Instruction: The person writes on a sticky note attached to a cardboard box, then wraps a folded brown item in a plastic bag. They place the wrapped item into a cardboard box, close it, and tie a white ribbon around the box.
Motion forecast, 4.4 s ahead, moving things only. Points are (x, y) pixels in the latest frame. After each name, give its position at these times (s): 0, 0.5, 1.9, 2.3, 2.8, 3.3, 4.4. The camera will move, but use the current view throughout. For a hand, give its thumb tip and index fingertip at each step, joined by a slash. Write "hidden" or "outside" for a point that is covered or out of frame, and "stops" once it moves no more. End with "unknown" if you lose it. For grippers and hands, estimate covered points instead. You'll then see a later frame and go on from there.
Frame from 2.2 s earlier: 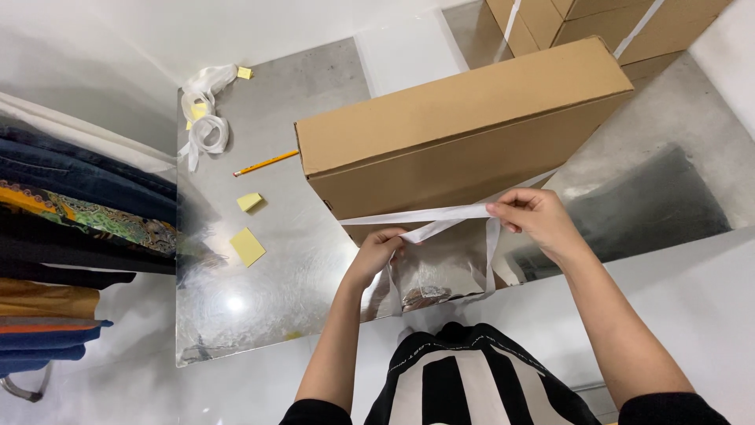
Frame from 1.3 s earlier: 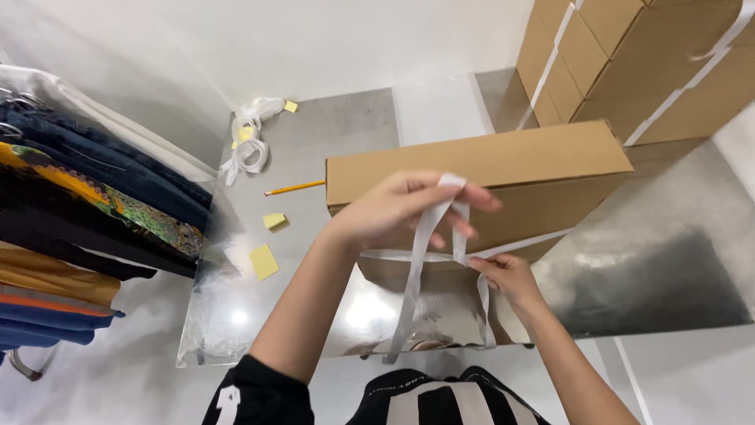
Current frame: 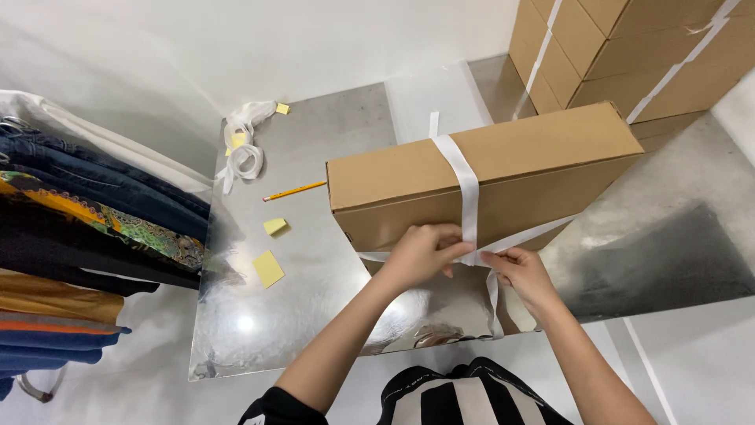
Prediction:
brown cardboard box: (478, 185) (478, 185) (478, 185) (482, 192) (495, 184) (479, 219) (483, 247)
white ribbon: (470, 254) (475, 241) (465, 232) (466, 240) (476, 241) (397, 236) (464, 217)
left hand: (471, 250)/(469, 241) (486, 166)/(468, 166) (466, 146)/(459, 104) (491, 220)/(476, 143) (492, 200)/(490, 124) (389, 236)/(438, 138) (470, 299)/(490, 297)
right hand: (484, 256)/(487, 257) (485, 250)/(484, 253) (452, 251)/(443, 258) (451, 255)/(443, 260) (467, 286)/(459, 294) (526, 237)/(529, 236) (507, 119)/(491, 102)

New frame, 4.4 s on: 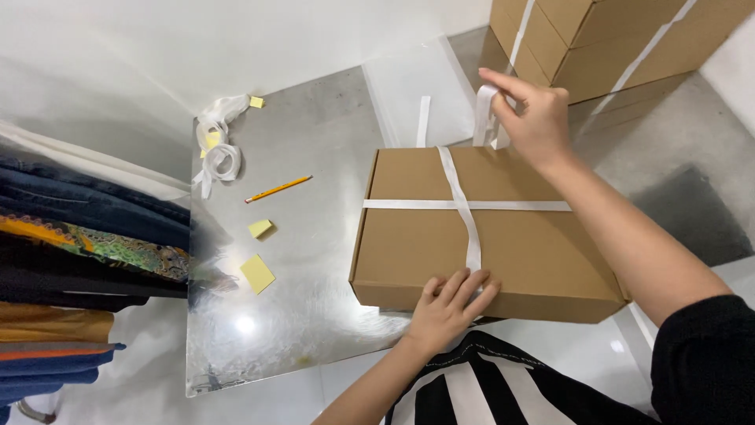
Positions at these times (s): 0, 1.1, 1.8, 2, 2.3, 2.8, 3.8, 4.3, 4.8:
white ribbon: (462, 204) (485, 209) (483, 208) (480, 208) (483, 209) stops
left hand: (474, 288)/(495, 284) (480, 296)/(487, 264) (480, 259)/(465, 223) (481, 252)/(458, 229) (481, 246)/(462, 234) (480, 239)/(461, 230) (479, 244)/(467, 231) (476, 246)/(475, 227) (479, 246)/(476, 225)
right hand: (501, 96)/(483, 79) (493, 327)/(486, 316) (564, 310)/(544, 309) (557, 243)/(541, 229) (517, 164)/(502, 143) (486, 144)/(479, 140) (495, 129)/(491, 134) (490, 138)/(484, 136) (493, 237)/(488, 235)

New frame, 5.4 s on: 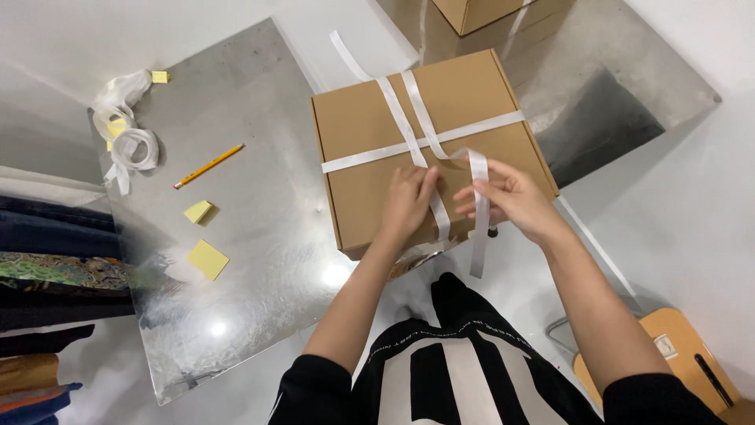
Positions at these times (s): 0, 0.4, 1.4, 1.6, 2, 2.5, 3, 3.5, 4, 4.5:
white ribbon: (429, 144) (432, 133) (420, 150) (423, 150) (421, 148) (420, 141) (434, 155) (438, 163) (438, 163) (421, 148)
left hand: (439, 172)/(437, 179) (453, 141)/(449, 135) (416, 129)/(406, 111) (445, 177)/(427, 148) (428, 162)/(424, 161) (458, 216)/(452, 209) (462, 319)/(470, 312) (496, 399)/(482, 376) (472, 318)/(464, 299) (411, 213)/(410, 198)
right hand: (470, 182)/(461, 159) (438, 35)/outside (411, 85)/(407, 85) (415, 96)/(410, 94) (448, 123)/(429, 107) (465, 214)/(457, 205) (511, 339)/(500, 332) (549, 422)/(542, 390) (515, 332)/(508, 310) (422, 181)/(419, 172)

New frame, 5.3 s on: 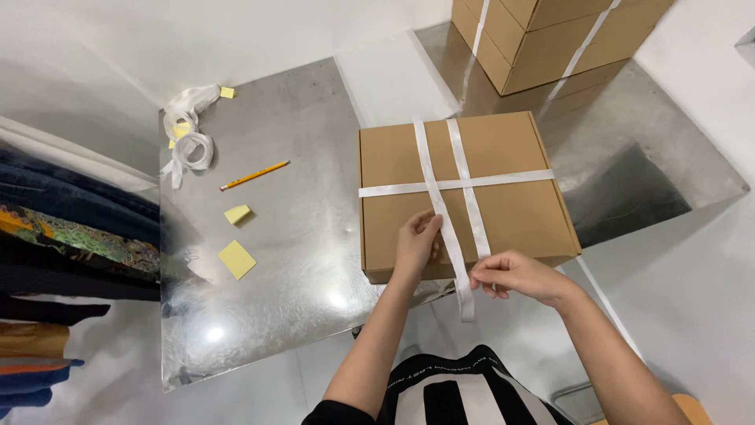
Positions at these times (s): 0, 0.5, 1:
white ribbon: (449, 195) (454, 202) (468, 209)
left hand: (440, 217)/(436, 214) (467, 292)/(465, 291) (432, 244)/(437, 244)
right hand: (471, 273)/(467, 286) (448, 201)/(439, 193) (473, 237)/(458, 235)

